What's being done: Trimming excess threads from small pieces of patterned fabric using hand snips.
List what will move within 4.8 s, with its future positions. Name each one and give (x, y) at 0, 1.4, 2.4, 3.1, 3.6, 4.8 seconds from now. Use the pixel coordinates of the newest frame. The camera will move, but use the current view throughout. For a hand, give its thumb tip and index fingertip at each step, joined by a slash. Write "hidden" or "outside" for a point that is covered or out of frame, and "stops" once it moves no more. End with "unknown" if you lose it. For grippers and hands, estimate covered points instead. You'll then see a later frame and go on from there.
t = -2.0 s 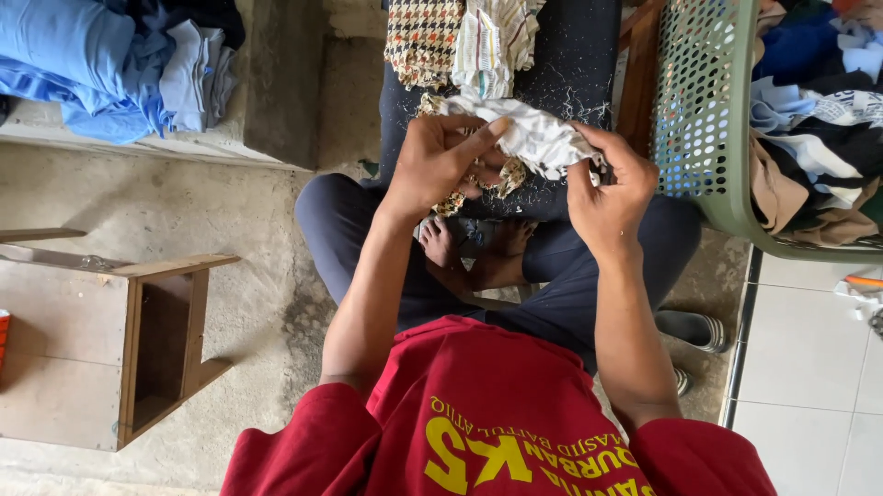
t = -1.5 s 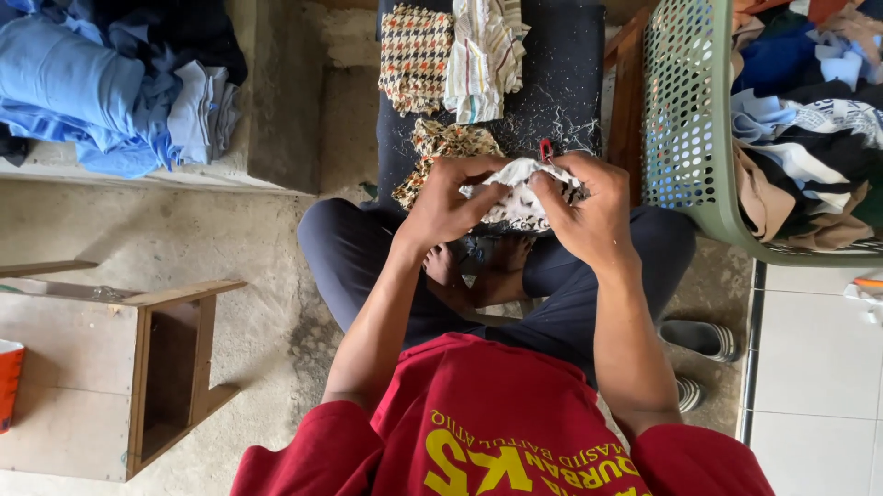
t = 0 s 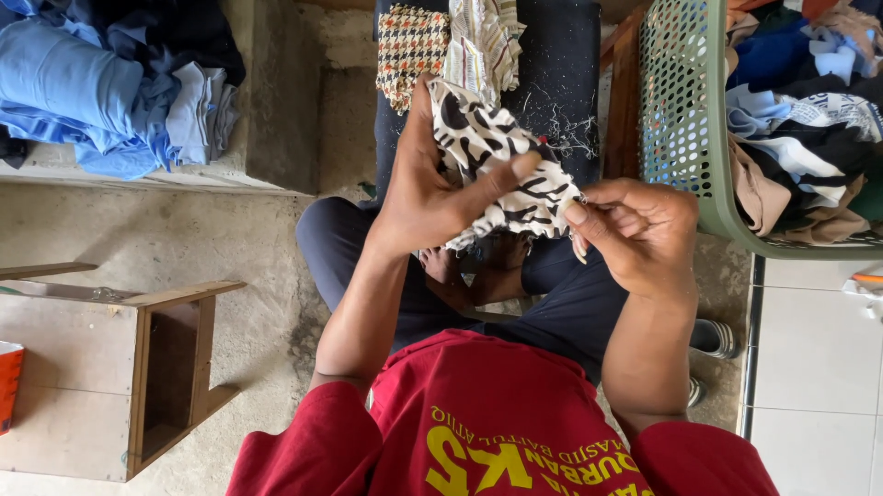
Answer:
black-and-white patterned fabric piece: (504, 165) (501, 189) (505, 202) (506, 205) (508, 213) (508, 179)
left hand: (514, 173)/(423, 72) (532, 165)/(526, 153) (542, 185)/(493, 199) (553, 222)/(510, 189) (553, 238)/(501, 197) (556, 192)/(512, 150)
right hand: (569, 211)/(576, 201) (554, 175)/(558, 171) (541, 207)/(553, 199) (566, 183)/(566, 195) (584, 178)/(580, 185) (601, 220)/(596, 201)

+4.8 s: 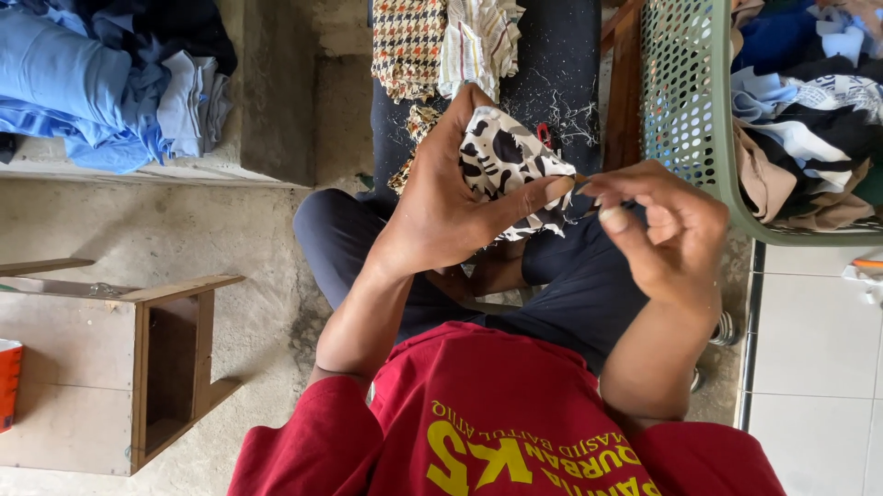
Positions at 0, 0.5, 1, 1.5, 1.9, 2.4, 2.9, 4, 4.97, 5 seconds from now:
black-and-white patterned fabric piece: (510, 168) (506, 169) (504, 178) (505, 184) (505, 189) (509, 195) (515, 202) (508, 208) (511, 179) (511, 179)
left hand: (560, 180)/(514, 138) (555, 171)/(507, 142) (551, 186)/(497, 139) (556, 196)/(504, 137) (553, 207)/(503, 128) (536, 232)/(473, 103) (538, 245)/(478, 116) (530, 250)/(484, 125) (553, 187)/(503, 126) (554, 189)/(504, 124)
right hand: (605, 208)/(600, 189) (546, 197)/(562, 189) (567, 175)/(571, 183) (578, 168)/(581, 183) (590, 164)/(588, 180) (619, 142)/(611, 163) (642, 125)/(634, 147) (705, 97)/(697, 113) (570, 192)/(576, 192) (572, 191)/(577, 193)

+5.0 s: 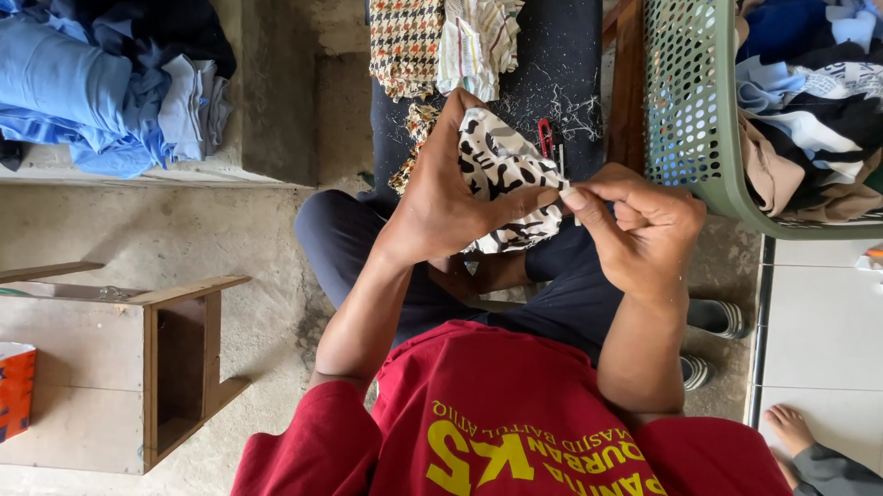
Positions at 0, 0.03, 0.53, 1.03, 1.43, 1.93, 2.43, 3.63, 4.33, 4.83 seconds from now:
left hand: (550, 188)/(497, 127) (550, 189)/(498, 125) (548, 211)/(500, 123) (545, 220)/(498, 114) (540, 225)/(478, 107) (542, 229)/(506, 114) (541, 230)/(509, 137) (532, 226)/(476, 105) (529, 237)/(477, 113) (524, 223)/(470, 104)
right hand: (568, 191)/(575, 190) (570, 190)/(575, 192) (585, 173)/(589, 183) (588, 161)/(590, 182) (585, 160)/(587, 176) (548, 219)/(557, 225) (587, 181)/(585, 197) (565, 180)/(571, 193) (616, 147)/(614, 168) (682, 166)/(704, 131)

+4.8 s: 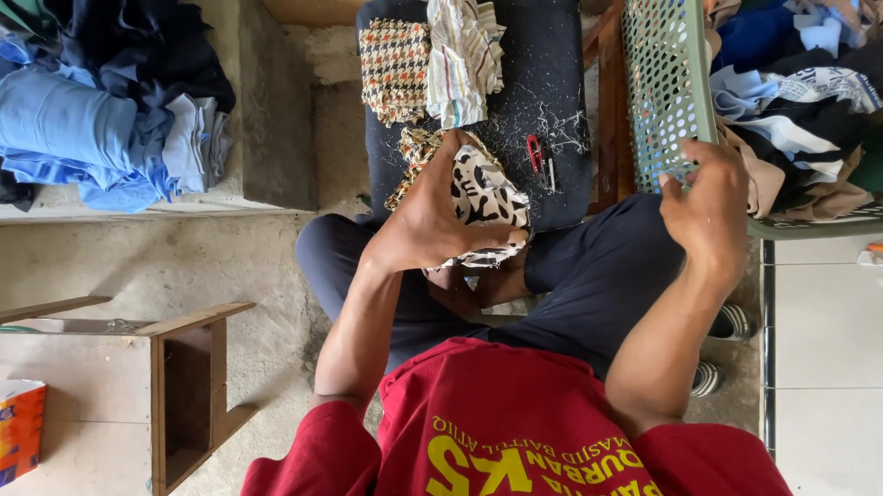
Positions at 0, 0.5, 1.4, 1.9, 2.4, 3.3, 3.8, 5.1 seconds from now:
black-and-white patterned fabric piece: (486, 203) (494, 206) (497, 209) (498, 182) (511, 206) (498, 198) (501, 196) (493, 190)
left hand: (511, 240)/(454, 129) (524, 248)/(467, 130) (524, 251)/(472, 131) (544, 202)/(494, 160) (558, 227)/(501, 183) (540, 214)/(489, 149) (541, 213)/(494, 151) (539, 205)/(485, 141)
right hand: (664, 176)/(682, 141) (537, 225)/(532, 208) (573, 192)/(575, 200) (593, 181)/(580, 190) (612, 182)/(604, 200) (598, 177)/(570, 170) (557, 188)/(559, 200) (547, 181)/(544, 188)

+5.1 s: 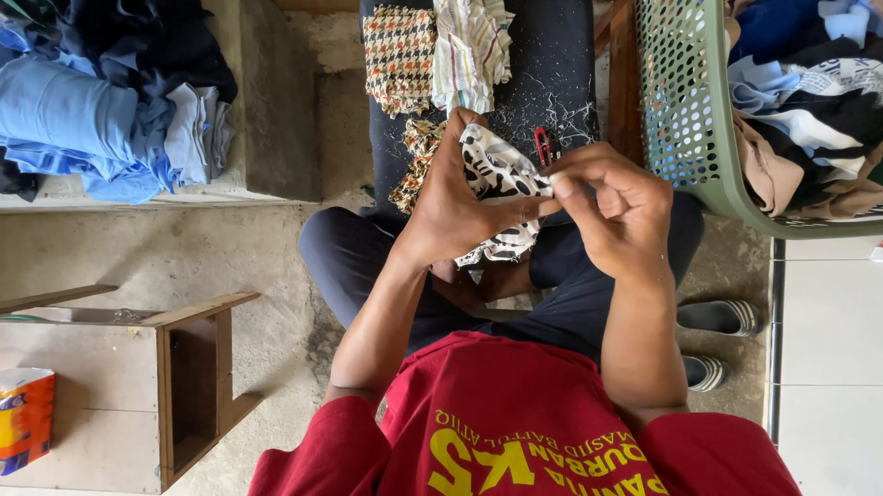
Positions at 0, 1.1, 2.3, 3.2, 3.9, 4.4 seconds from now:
black-and-white patterned fabric piece: (499, 187) (498, 172) (493, 190) (478, 192) (501, 213) (489, 221)
left hand: (548, 203)/(492, 136) (534, 165)/(486, 145) (547, 181)/(465, 185) (536, 185)/(449, 175) (512, 219)/(511, 144) (524, 216)/(514, 208)
right hand: (556, 179)/(553, 185) (554, 184)/(562, 178) (555, 201)/(564, 194) (538, 226)/(552, 214) (539, 202)/(537, 183) (526, 200)/(525, 188)

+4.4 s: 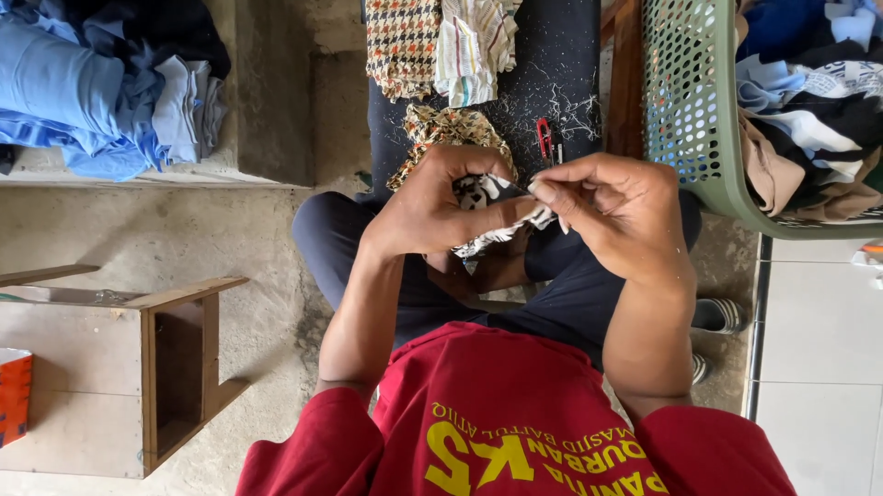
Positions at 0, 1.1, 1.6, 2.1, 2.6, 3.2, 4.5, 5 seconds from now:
black-and-white patterned fabric piece: (499, 211) (503, 224) (508, 220) (513, 221) (523, 227) (511, 235) (513, 215) (523, 204)
left hand: (538, 206)/(526, 198) (546, 226)/(520, 217) (549, 217)/(536, 211) (544, 215)/(538, 208) (547, 217)/(544, 217) (542, 234)/(527, 235) (530, 200)/(490, 226) (499, 184)/(511, 178)
right hand: (537, 191)/(537, 179) (602, 151)/(623, 134) (594, 165)/(581, 129) (534, 204)/(535, 196) (560, 190)/(563, 202) (572, 177)/(574, 198) (587, 174)/(585, 137) (584, 185)/(590, 191)

